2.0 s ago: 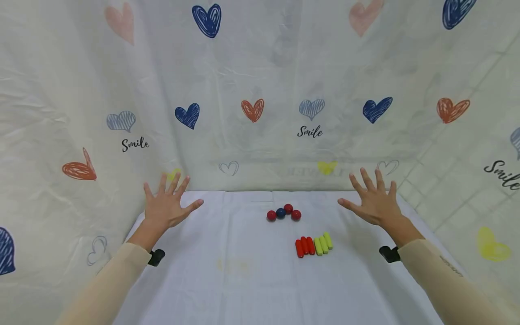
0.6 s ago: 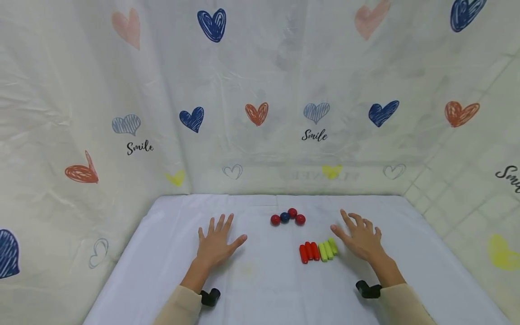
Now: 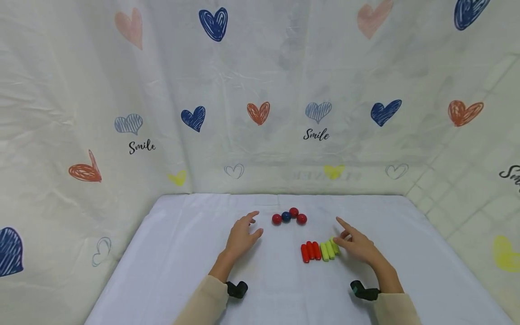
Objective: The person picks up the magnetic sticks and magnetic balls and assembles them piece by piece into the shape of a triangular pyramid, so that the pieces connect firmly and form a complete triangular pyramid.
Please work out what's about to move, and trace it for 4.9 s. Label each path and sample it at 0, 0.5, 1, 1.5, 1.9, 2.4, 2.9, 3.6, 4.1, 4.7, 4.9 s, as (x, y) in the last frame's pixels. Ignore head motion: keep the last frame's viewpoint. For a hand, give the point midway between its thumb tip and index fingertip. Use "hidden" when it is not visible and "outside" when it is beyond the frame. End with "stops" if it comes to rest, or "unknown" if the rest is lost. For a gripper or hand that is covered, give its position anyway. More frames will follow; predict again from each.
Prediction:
red magnetic ball: (277, 219) (277, 219) (277, 219) (277, 219) (275, 219) (274, 219) (270, 221) (272, 226) (272, 229) (270, 233) (269, 235)
yellow-green magnetic stick: (335, 246) (335, 246) (338, 242) (338, 242) (340, 240) (342, 238) (334, 234) (304, 230) (289, 231) (283, 233) (282, 235)
left hand: (267, 222) (281, 220) (283, 218) (284, 218) (283, 219) (282, 220) (278, 221) (279, 225) (280, 229) (278, 232) (279, 235)
right hand: (342, 230) (343, 235) (346, 235) (346, 241) (348, 240) (349, 239) (343, 236) (311, 232) (296, 233) (291, 234) (290, 235)

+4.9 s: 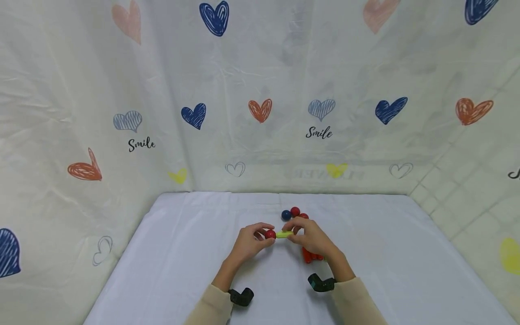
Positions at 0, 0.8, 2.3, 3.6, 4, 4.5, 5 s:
red magnetic ball: (271, 235) (262, 238) stops
red magnetic ball: (304, 216) (304, 216) (303, 218) (300, 221) (295, 226) (288, 231) (284, 232)
yellow-green magnetic stick: (284, 235) (275, 235) stops
left hand: (281, 235) (273, 240) stops
right hand: (292, 235) (309, 222) (310, 220) (305, 223) (300, 227) (294, 232) (290, 234)

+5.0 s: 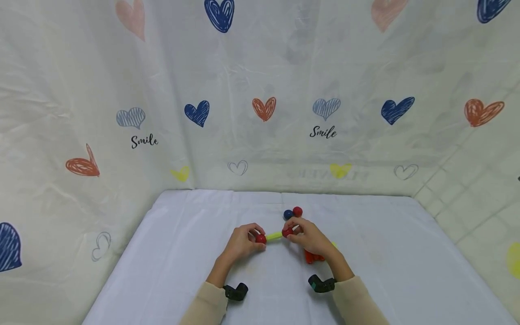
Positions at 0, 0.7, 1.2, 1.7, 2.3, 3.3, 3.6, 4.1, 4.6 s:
red magnetic ball: (261, 239) (257, 250) (255, 256) stops
red magnetic ball: (287, 232) (281, 234) (268, 232) (265, 231) stops
yellow-green magnetic stick: (274, 237) (271, 241) (264, 241) stops
yellow-green magnetic stick: (335, 253) (335, 253) (335, 253) (335, 253) (335, 253) (336, 248) (337, 247) (333, 240) (318, 239)
right hand: (293, 235) (290, 233) (292, 229) (313, 219) (337, 237) (342, 247) (343, 247) (339, 240) (324, 239)

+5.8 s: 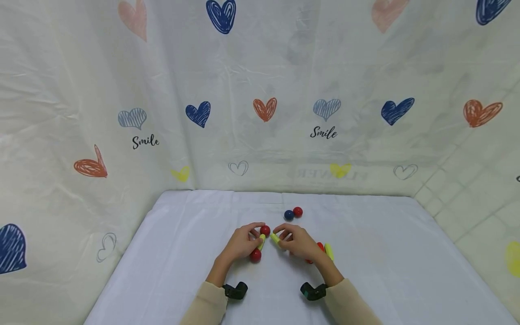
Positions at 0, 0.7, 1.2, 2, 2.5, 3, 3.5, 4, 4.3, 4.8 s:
red magnetic ball: (255, 256) (256, 257) (258, 258) (269, 267) (271, 264) (273, 260) stops
red magnetic ball: (265, 231) (266, 232) (265, 232) (263, 238) (260, 238) (256, 236) stops
yellow-green magnetic stick: (262, 242) (262, 242) (262, 244) (265, 252) (265, 250) stops
right hand: (283, 240) (280, 242) (281, 243) (283, 241) (298, 227) (313, 216) (308, 211) (304, 213) (304, 213) (310, 216)

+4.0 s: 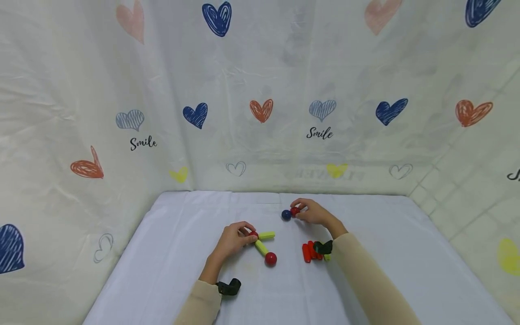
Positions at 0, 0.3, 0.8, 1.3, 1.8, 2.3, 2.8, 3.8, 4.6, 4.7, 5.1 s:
red magnetic ball: (295, 211) (297, 212) (301, 214) (295, 218) (282, 229) (279, 232) stops
yellow-green magnetic stick: (327, 257) (327, 257) (327, 257) (327, 257) (327, 257) (327, 257) (327, 257) (327, 257) (329, 248) stops
right hand: (301, 212) (301, 213) (307, 216) (300, 219) (288, 231) (284, 235) (285, 238) (328, 238) (335, 245) stops

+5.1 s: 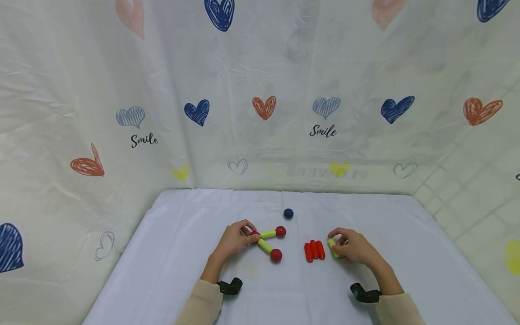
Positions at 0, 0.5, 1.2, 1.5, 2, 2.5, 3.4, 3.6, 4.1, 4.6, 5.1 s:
red magnetic ball: (275, 255) (276, 255) (277, 256) (277, 255) (279, 255) (279, 255) (279, 255) (278, 255) (281, 250) (283, 249) (284, 242)
red magnetic ball: (280, 232) (280, 231) (281, 231) (280, 232) (278, 229) (278, 228) (279, 228) (278, 228) (275, 225) (275, 225) (269, 221)
yellow-green magnetic stick: (333, 247) (328, 238) (300, 239) (290, 237) (281, 239) (281, 239) (279, 241) (278, 241) (278, 236) (278, 236) (275, 231)
right hand: (338, 245) (332, 234) (306, 236) (295, 234) (287, 235) (287, 237) (286, 240) (289, 237) (315, 224) (326, 247) (331, 245)

